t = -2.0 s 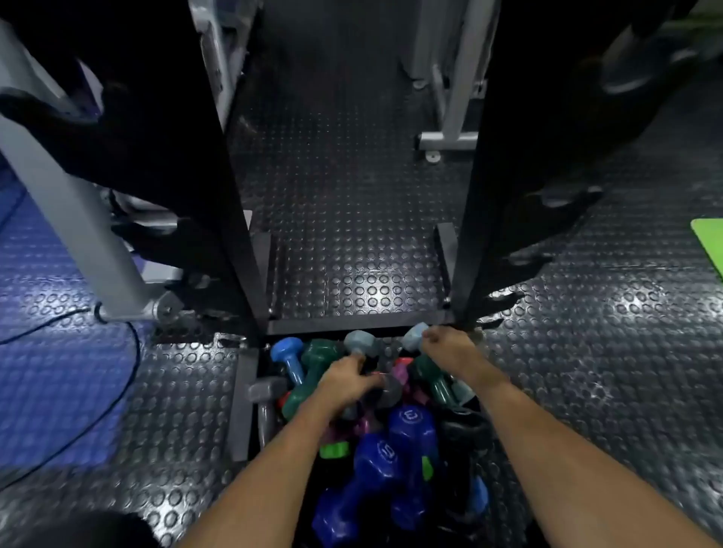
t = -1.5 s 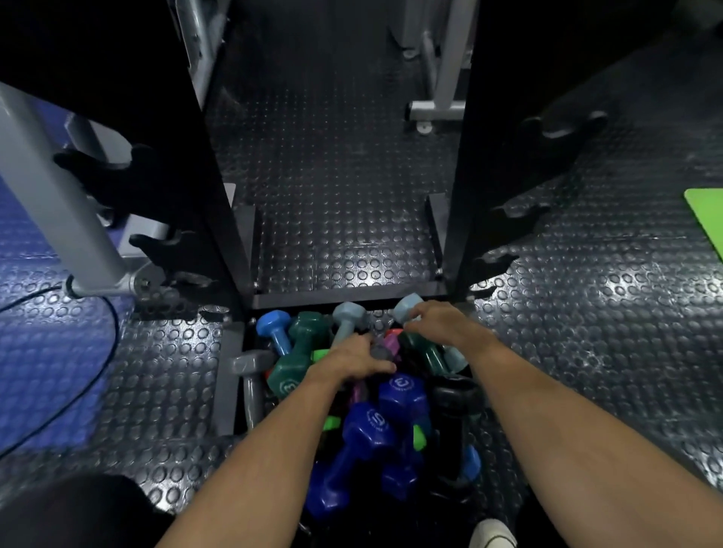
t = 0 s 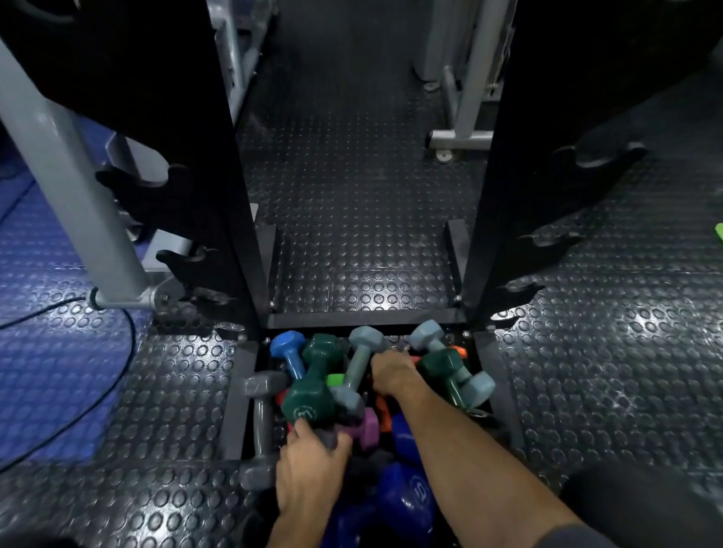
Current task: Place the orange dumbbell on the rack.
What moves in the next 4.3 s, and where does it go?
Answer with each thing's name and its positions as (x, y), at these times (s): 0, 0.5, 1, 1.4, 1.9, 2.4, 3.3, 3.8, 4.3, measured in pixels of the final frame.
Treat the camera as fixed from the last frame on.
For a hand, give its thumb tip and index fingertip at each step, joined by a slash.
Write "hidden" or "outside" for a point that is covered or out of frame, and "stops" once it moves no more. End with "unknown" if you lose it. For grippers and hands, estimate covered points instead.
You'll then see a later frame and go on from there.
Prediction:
small orange dumbbell: (384, 409) (380, 396) (362, 348) (334, 268) hidden hidden hidden hidden hidden
large dark gray dumbbell: (336, 450) (335, 465) (318, 477) stops
left hand: (344, 431)/(311, 433) (336, 432)/(306, 425) (348, 364)/(329, 340) (357, 282)/(329, 233) unknown
right hand: (378, 374)/(379, 366) (371, 369)/(374, 365) (361, 322)/(369, 317) (330, 234)/(347, 225) unknown

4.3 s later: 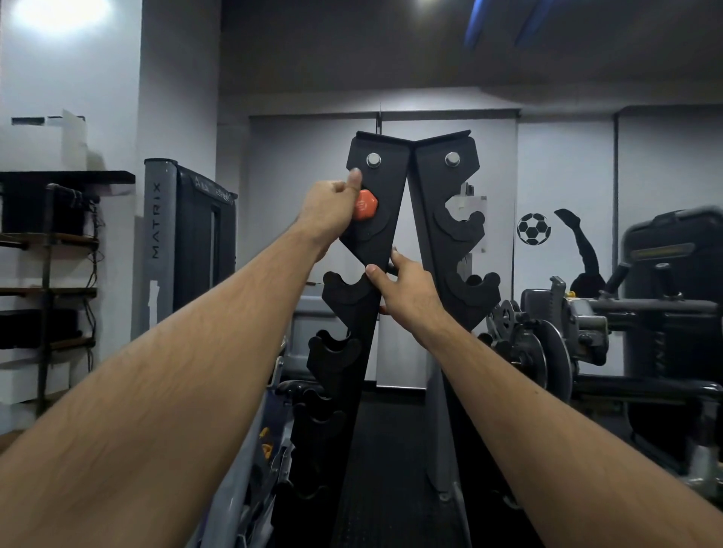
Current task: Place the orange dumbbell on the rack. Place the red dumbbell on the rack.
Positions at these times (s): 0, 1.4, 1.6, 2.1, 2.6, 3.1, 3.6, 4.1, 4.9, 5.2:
left hand: (361, 173)/(366, 201) (325, 315)/(326, 306) (321, 475)/(329, 460) outside outside outside outside outside outside outside
right hand: (370, 264)/(373, 253) (394, 365)/(410, 333) (407, 483)/(412, 453) outside outside outside outside outside outside outside

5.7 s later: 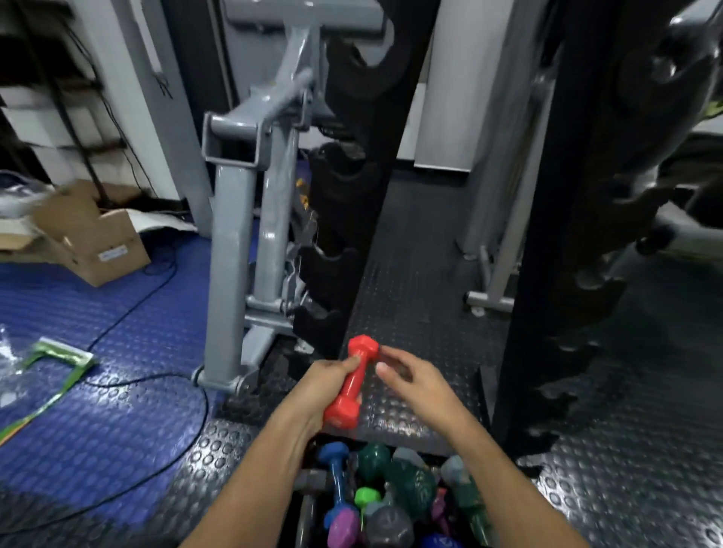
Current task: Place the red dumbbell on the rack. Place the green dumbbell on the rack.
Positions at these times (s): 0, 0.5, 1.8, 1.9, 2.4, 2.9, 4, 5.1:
red dumbbell: (352, 382) (401, 192) outside outside outside outside hidden hidden
left hand: (360, 360)/(361, 382) (392, 185)/(399, 202) outside outside outside outside (315, 243)/(318, 236) (381, 490)/(361, 478)
right hand: (376, 367)/(376, 349) (426, 162)/(423, 153) outside outside outside outside (461, 239)/(467, 219) (402, 460)/(395, 460)

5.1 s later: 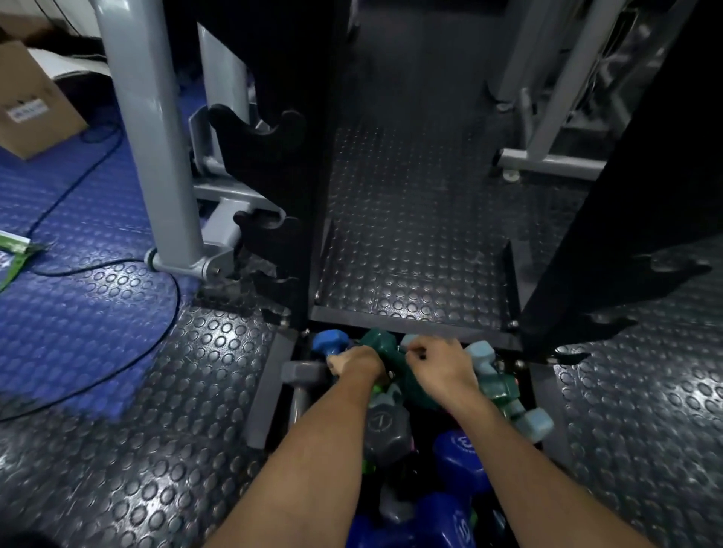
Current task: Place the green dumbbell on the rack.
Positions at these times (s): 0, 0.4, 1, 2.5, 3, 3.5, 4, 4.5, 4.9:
bright green dumbbell: (373, 395) (364, 425) (357, 432) (359, 436) (347, 411) (337, 421) (324, 419) (342, 353) (391, 222)
dark green dumbbell: (399, 365) (399, 365) (395, 360) (412, 363) (427, 383) (426, 411) stops
large dark gray dumbbell: (389, 446) (389, 446) (389, 446) (389, 446) (389, 446) (385, 456) (386, 468) (374, 482) (374, 482)
left hand: (385, 379)/(363, 366) (388, 386)/(367, 377) (382, 385)/(367, 385) (381, 388)/(362, 379) (363, 412)/(342, 393) (356, 410)/(335, 405) (339, 401)/(322, 406) (343, 362)/(327, 345) (381, 280)/(361, 246)
right hand: (412, 351)/(404, 350) (400, 361)/(400, 355) (400, 385)/(409, 353) (411, 369)/(420, 360) (412, 370)/(421, 353) (367, 403)/(364, 396) (350, 383)/(356, 405) (372, 337)/(365, 337) (424, 200)/(421, 189)

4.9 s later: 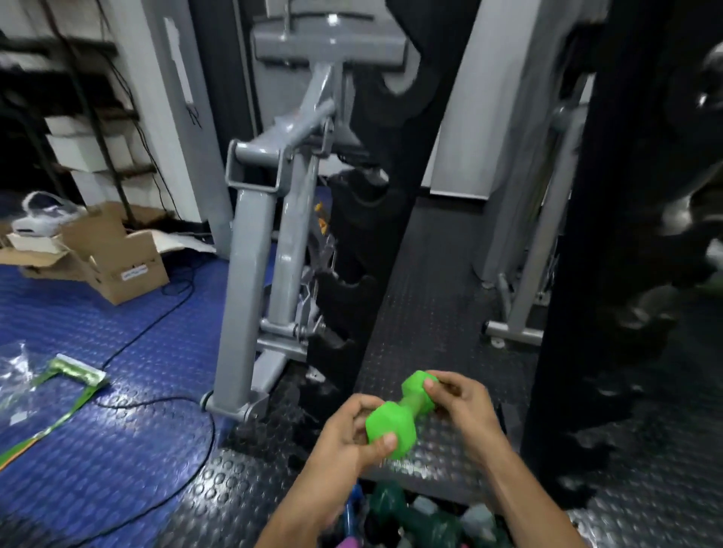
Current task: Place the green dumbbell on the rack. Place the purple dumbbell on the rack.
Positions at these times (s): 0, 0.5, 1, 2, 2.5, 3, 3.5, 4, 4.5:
bright green dumbbell: (404, 412) (434, 257) outside outside outside outside hidden hidden hidden
purple dumbbell: (349, 544) (349, 544) (349, 544) (349, 544) (349, 544) (349, 544) (349, 544) (349, 544) outside
left hand: (398, 443)/(386, 418) (459, 302)/(422, 258) outside outside outside outside (356, 148)/(350, 150) (351, 391)/(338, 379) outside/(357, 527)
right hand: (423, 386)/(421, 378) (466, 183)/(458, 183) (441, 6)/outside (444, 11)/outside outside (453, 40)/(469, 4) (452, 210)/(462, 188) (429, 407)/(432, 396) (375, 539)/(383, 545)

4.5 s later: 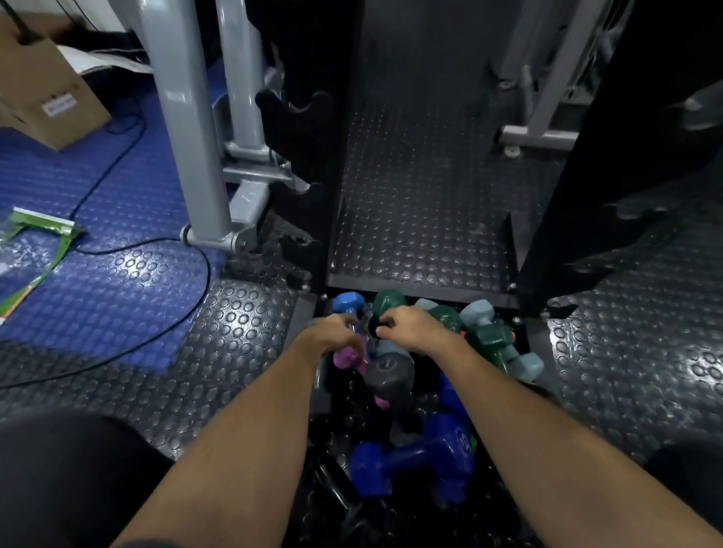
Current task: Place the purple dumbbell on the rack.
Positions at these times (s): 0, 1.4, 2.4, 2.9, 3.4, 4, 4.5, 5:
purple dumbbell: (356, 364) (319, 382) (365, 245) outside hidden hidden hidden hidden
large dark gray dumbbell: (392, 384) (401, 385) (359, 372) hidden hidden hidden hidden hidden
left hand: (362, 352)/(359, 327) (335, 368)/(330, 358) (355, 233)/(334, 233) outside unknown
right hand: (376, 333)/(385, 338) (382, 359)/(385, 364) (405, 244)/(398, 242) outside unknown

